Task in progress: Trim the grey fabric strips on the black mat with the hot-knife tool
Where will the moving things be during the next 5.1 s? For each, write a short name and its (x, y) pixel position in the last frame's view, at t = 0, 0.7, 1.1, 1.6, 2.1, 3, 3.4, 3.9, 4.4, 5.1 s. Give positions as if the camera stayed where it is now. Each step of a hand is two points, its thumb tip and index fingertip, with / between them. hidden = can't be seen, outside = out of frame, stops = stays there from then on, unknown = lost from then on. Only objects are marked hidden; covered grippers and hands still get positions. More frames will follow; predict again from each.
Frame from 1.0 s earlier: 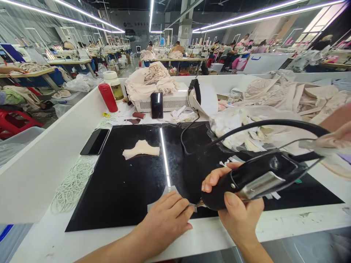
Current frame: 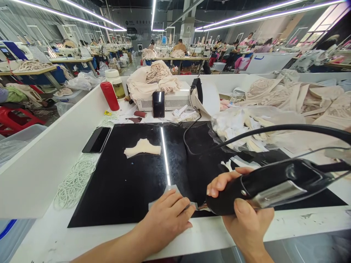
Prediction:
black hot-knife tool: (271, 186) (233, 177) (200, 174) (190, 175) (188, 174) (184, 172) (185, 176) (216, 175) (211, 169) (202, 160)
sheer grey fabric strip: (172, 191) (173, 198) (162, 203) (158, 207) (157, 207) (154, 206) (154, 206) (169, 199) stops
left hand: (194, 224)/(195, 208) (157, 211)/(160, 197) (155, 212)/(156, 204) (153, 211)/(154, 205) (150, 218)/(154, 210) (145, 213)/(151, 207) (146, 212)/(151, 204) (153, 201)/(159, 199) (162, 212)/(175, 192) (158, 216)/(172, 189)
right hand: (236, 194)/(239, 174) (205, 188)/(209, 166) (174, 189)/(182, 165) (164, 190)/(172, 167) (163, 188)/(171, 166) (159, 183)/(168, 165) (159, 187)/(167, 168) (191, 178)/(201, 161) (189, 174)/(197, 159) (176, 168)/(186, 154)

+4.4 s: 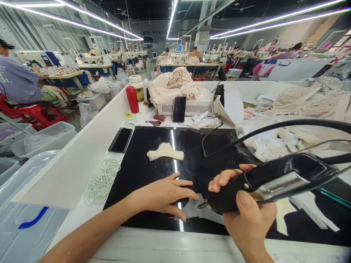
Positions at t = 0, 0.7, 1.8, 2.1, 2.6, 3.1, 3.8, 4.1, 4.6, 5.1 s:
black hot-knife tool: (266, 183) (249, 171) (238, 183) (269, 177) (271, 175) (262, 169) (263, 169) (259, 171) (256, 176) (266, 193)
sheer grey fabric strip: (196, 208) (194, 206) (184, 210) (193, 198) (190, 195) (189, 195) (189, 197) stops
left hand: (188, 222)/(202, 202) (184, 226)/(197, 198) (182, 229)/(199, 193) (181, 217)/(188, 205) (181, 189)/(188, 184) (193, 230)/(200, 195) (192, 230)/(199, 195) (192, 231)/(199, 195) (191, 230)/(199, 195) (194, 227)/(200, 197)
right hand: (236, 185)/(241, 170) (217, 177)/(224, 163) (206, 189)/(214, 171) (237, 179)/(241, 162) (240, 178)/(245, 164) (229, 172)/(237, 162) (231, 173)/(239, 162) (226, 172)/(236, 161) (225, 181)/(232, 167) (235, 201)/(235, 178)

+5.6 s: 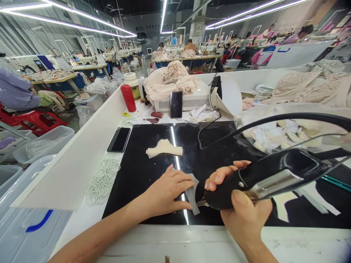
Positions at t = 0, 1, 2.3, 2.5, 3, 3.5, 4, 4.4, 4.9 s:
black hot-knife tool: (266, 178) (259, 173) (271, 184) (268, 185) (289, 161) (272, 162) (279, 157) (276, 153) (296, 143)
sheer grey fabric strip: (191, 190) (193, 193) (198, 192) (198, 192) (200, 191) (197, 194) (198, 192) (195, 192) (190, 189)
left hand: (193, 211)/(198, 188) (191, 202)/(198, 196) (193, 219)/(200, 198) (193, 220)/(200, 199) (199, 223)/(205, 196) (196, 222)/(204, 195) (196, 223)/(204, 197) (185, 189)/(189, 181) (184, 183)/(186, 185)
right hand: (231, 185)/(235, 166) (225, 181)/(232, 163) (236, 191)/(239, 171) (232, 193)/(234, 173) (252, 164)/(262, 152) (242, 163)/(251, 153) (248, 158)/(259, 150) (245, 156)/(258, 147) (211, 179)/(204, 171)

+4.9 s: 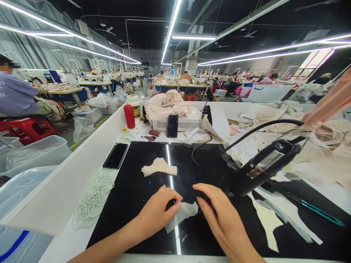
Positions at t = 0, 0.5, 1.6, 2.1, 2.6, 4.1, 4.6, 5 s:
sheer grey fabric strip: (184, 213) (168, 179) (159, 166) stops
sheer grey fabric strip: (268, 221) (268, 221) (268, 221) (268, 221) (268, 221) (268, 221) (273, 220) (316, 209)
left hand: (178, 205)/(180, 208) (168, 181)/(168, 169) (173, 184)/(180, 181) unknown
right hand: (204, 201)/(198, 192) (177, 178)/(177, 183) unknown

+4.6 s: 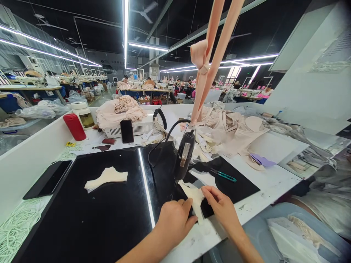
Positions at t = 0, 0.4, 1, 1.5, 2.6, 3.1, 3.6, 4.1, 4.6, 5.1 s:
sheer grey fabric strip: (195, 196) (209, 179) (158, 230) (140, 231) (124, 233) (116, 237) (131, 216) (141, 207) stops
left hand: (195, 219)/(191, 203) (198, 218)/(191, 200) (169, 209)/(172, 218) (149, 212)/(147, 215) (129, 213)/(126, 215) (131, 212)/(130, 216) (130, 217)/(133, 216) (130, 220)/(139, 211) (126, 220)/(139, 216) (127, 217)/(137, 213)
right hand: (202, 187)/(202, 194) (217, 173)/(212, 177) (177, 227)/(171, 239) (154, 222)/(153, 225) (142, 236)/(142, 244) unknown

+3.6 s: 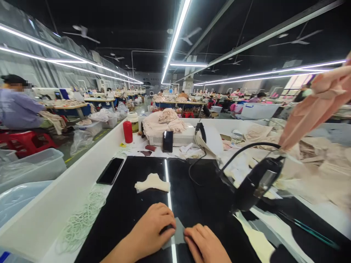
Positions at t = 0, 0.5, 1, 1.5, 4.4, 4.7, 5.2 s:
sheer grey fabric strip: (178, 232) (188, 225) (188, 226) (188, 226) (181, 232) stops
sheer grey fabric strip: (258, 240) (258, 240) (258, 240) (258, 240) (186, 226) (186, 227) (185, 223)
left hand: (172, 231)/(177, 232) (173, 235)/(182, 229) (168, 232)/(181, 234) (169, 230)/(179, 230) (173, 210)/(164, 226) (174, 212)/(167, 222) (175, 216)/(167, 217)

